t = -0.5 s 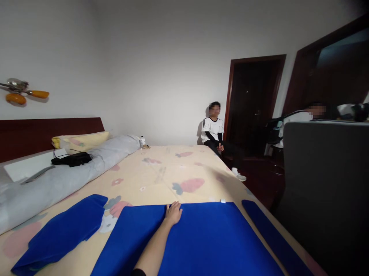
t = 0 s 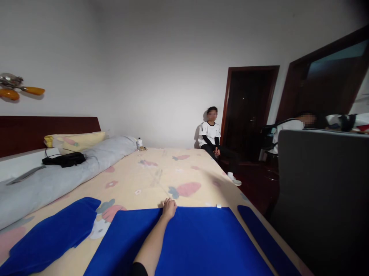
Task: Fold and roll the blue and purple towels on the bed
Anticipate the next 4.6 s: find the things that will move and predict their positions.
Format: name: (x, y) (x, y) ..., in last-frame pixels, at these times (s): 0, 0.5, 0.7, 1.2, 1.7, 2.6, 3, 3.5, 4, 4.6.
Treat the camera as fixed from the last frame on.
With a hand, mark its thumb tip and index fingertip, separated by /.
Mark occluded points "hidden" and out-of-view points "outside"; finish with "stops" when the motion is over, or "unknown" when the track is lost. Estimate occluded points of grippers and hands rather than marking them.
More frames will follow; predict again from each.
blue towel with white tag: (176, 239) (170, 236) (172, 234) (167, 216) (168, 217) (170, 184) (170, 221) (170, 249) (170, 244) (170, 244)
left hand: (178, 205)/(176, 201) (159, 179)/(159, 178) (143, 175)/(145, 174) (129, 178)/(130, 175) (130, 178)/(127, 183) (140, 159)/(139, 164) (132, 238)/(131, 245) outside (162, 269)/(162, 246) (157, 251)/(160, 231)

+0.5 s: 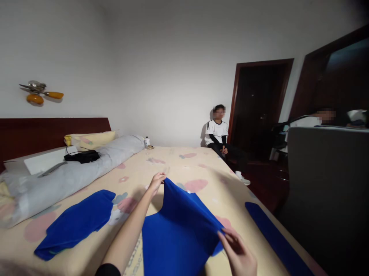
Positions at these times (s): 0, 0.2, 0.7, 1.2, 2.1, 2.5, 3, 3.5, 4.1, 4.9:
blue towel with white tag: (180, 226) (182, 223) (178, 206) (179, 207) (179, 179) (180, 212) (180, 238) (179, 234) stops
left hand: (168, 174)/(168, 174) (155, 170)/(156, 170) (144, 172)/(144, 170) (145, 172)/(142, 176) (151, 156)/(150, 161) (147, 225)/(145, 231) (136, 275)/(141, 275) (173, 255)/(172, 236) (168, 239)/(170, 222) (168, 217)/(170, 206)
right hand: (220, 236)/(221, 232) (220, 200)/(219, 193) (215, 175)/(214, 173) (215, 175)/(216, 176) (207, 159)/(207, 161) (218, 232)/(217, 236) outside (180, 257)/(182, 238) (184, 241)/(183, 225) (175, 224)/(172, 213)

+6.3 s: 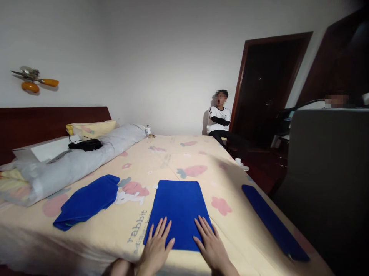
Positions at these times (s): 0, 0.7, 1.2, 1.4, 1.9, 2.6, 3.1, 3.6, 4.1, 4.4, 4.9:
left hand: (172, 239)/(171, 221) (144, 248)/(153, 239) (142, 242)/(154, 236) (143, 241)/(153, 240) (148, 222)/(153, 219) (157, 235)/(163, 219) (147, 229)/(158, 226) (146, 226)/(151, 217) (171, 242)/(176, 223) (151, 237)/(160, 222) (147, 229)/(154, 222)
right hand: (194, 237)/(195, 219) (212, 251)/(206, 242) (213, 245)/(209, 239) (212, 241)/(209, 240) (212, 222)/(207, 221) (203, 238)/(199, 222) (209, 230)/(201, 224) (212, 226)/(207, 219) (189, 243)/(185, 223) (211, 237)/(203, 220) (210, 228)/(206, 224)

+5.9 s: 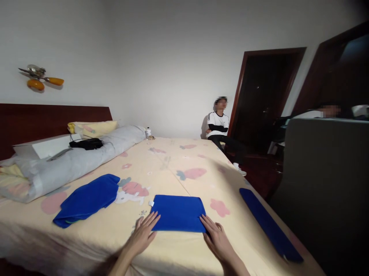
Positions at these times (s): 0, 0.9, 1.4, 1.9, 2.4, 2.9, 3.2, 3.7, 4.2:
blue towel with white tag: (179, 213) (178, 217) (179, 215) (178, 207) (178, 204) (178, 203) (177, 202) (183, 193) (201, 207)
left hand: (153, 231)/(160, 216) (159, 215)/(163, 206) (156, 227)/(164, 212) (154, 206)/(158, 200) (169, 205)/(175, 195) (163, 210)/(166, 198) (159, 209)/(164, 197) (173, 221)/(173, 211) (187, 251)/(186, 223)
right hand: (206, 232)/(200, 218) (196, 223)/(195, 210) (205, 227)/(199, 213) (203, 205)/(200, 200) (185, 203)/(182, 194) (193, 209)/(191, 198) (194, 207)/(192, 198) (188, 175)/(189, 168) (202, 185)/(205, 178)

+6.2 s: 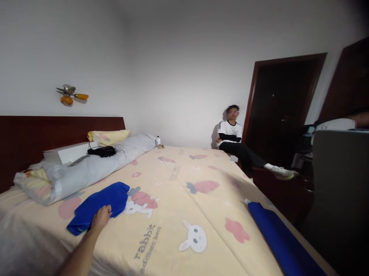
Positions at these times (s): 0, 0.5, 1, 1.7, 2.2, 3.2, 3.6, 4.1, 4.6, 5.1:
blue towel with white tag: (99, 205) (113, 211) (132, 220) (188, 244) (194, 244) (190, 248) (190, 249) (192, 245) (189, 241) (185, 236)

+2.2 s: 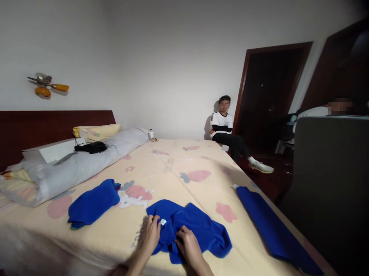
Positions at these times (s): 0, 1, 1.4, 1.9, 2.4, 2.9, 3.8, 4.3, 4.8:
blue towel with white tag: (187, 228) (184, 233) (185, 234) (186, 230) (183, 227) (180, 223) (179, 224) (187, 227) (186, 228)
left hand: (157, 222)/(161, 219) (145, 207)/(147, 209) (145, 213)/(149, 203) (141, 204)/(141, 201) (139, 189)/(138, 188) (136, 187)/(136, 183) (120, 242)/(118, 238) (112, 240)/(108, 238) (116, 241)/(112, 238)
right hand: (178, 240)/(173, 240) (229, 213)/(226, 212) (233, 216)/(230, 209) (246, 203)/(245, 203) (247, 199)/(243, 196) (234, 201)/(231, 197) (256, 238)/(248, 234) unknown

